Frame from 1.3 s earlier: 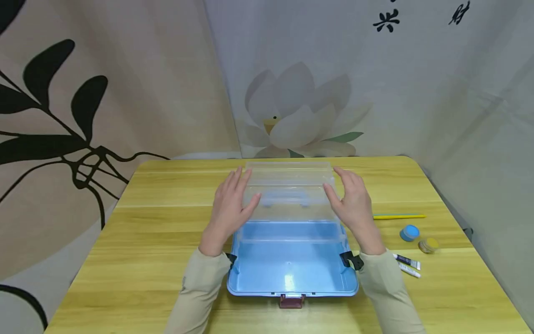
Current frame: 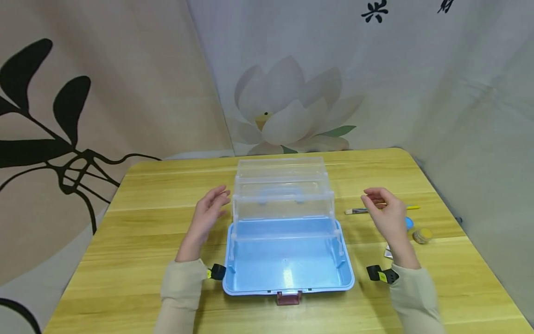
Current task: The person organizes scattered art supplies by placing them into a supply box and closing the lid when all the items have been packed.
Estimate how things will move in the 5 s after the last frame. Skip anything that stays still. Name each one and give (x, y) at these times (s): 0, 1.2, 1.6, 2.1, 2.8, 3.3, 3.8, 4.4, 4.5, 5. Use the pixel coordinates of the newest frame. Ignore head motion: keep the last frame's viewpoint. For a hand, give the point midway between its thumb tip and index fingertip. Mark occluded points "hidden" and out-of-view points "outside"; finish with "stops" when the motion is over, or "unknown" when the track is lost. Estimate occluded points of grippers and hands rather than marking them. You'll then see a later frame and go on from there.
black paint tube: (400, 251) (400, 251) (400, 251) (397, 249) (399, 248) (400, 247) (396, 238) (381, 224) (377, 222) (355, 213)
left hand: (221, 191) (229, 209) stops
right hand: (359, 195) (394, 234) (397, 246) (396, 251) (397, 251) (399, 253) (394, 245) (378, 230) (375, 228) (353, 218)

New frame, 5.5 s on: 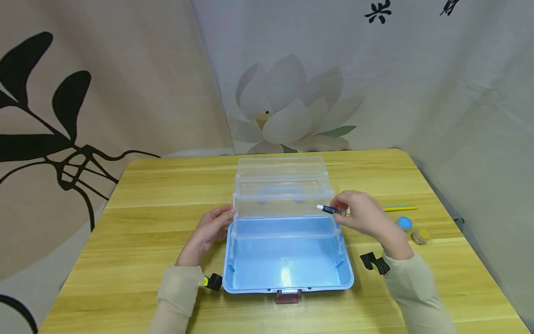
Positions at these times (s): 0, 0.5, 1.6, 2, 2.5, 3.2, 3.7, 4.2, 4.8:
black paint tube: (330, 210) (306, 212) (267, 224) stops
right hand: (329, 215) (304, 215) (268, 224) (267, 227) (268, 225) (271, 224) (287, 222) (310, 219) (336, 223)

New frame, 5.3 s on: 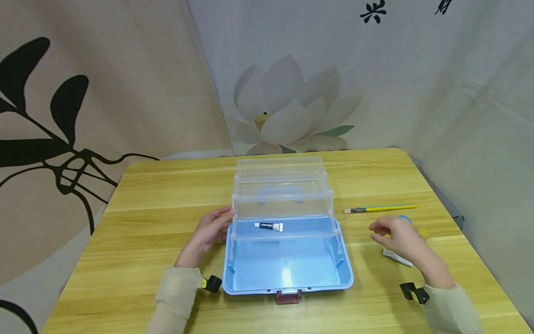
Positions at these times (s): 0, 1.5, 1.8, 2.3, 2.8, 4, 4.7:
white paint tube: (397, 258) (391, 247) (384, 240) (362, 225) (328, 219) (307, 225) (307, 224)
right hand: (365, 234) (389, 251) (382, 243) (359, 228) (325, 222) (304, 227) (304, 226)

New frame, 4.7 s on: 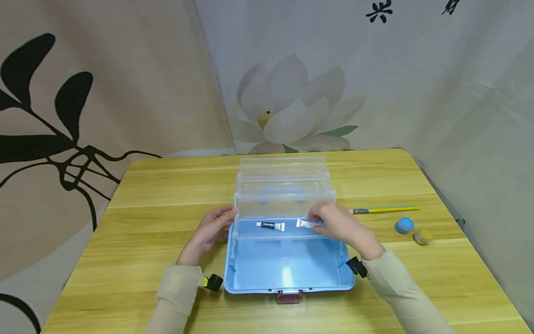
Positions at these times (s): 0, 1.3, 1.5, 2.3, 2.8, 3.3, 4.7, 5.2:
yellow paintbrush: (384, 210) (384, 210) (384, 210) (384, 210) (383, 208) (382, 208) (383, 204) (383, 193)
right hand: (306, 226) (355, 216) (362, 217) (364, 214) (362, 210) (362, 211) (365, 205) (362, 192)

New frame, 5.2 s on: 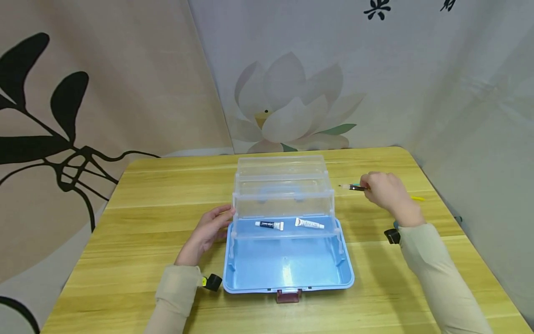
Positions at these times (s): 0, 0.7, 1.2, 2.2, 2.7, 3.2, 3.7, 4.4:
yellow paintbrush: (380, 192) (342, 173) (306, 176) (282, 188) stops
right hand: (361, 191) (322, 172) (286, 174) (257, 188) (260, 189) (259, 189) (264, 185) (279, 178)

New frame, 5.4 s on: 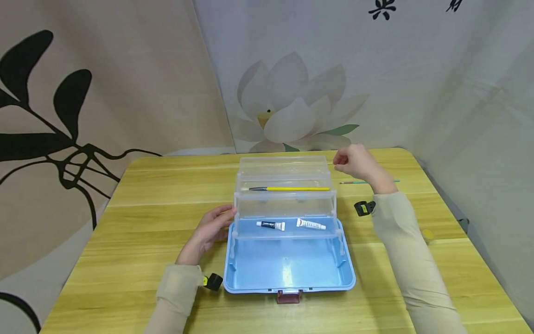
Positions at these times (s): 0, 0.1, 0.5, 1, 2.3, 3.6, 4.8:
thin teal paintbrush: (362, 183) (362, 183) (362, 183) (362, 183) (367, 181) (373, 167) (306, 167)
right hand: (331, 167) (334, 169) (343, 177) (350, 179) (358, 182) (361, 166) (315, 168)

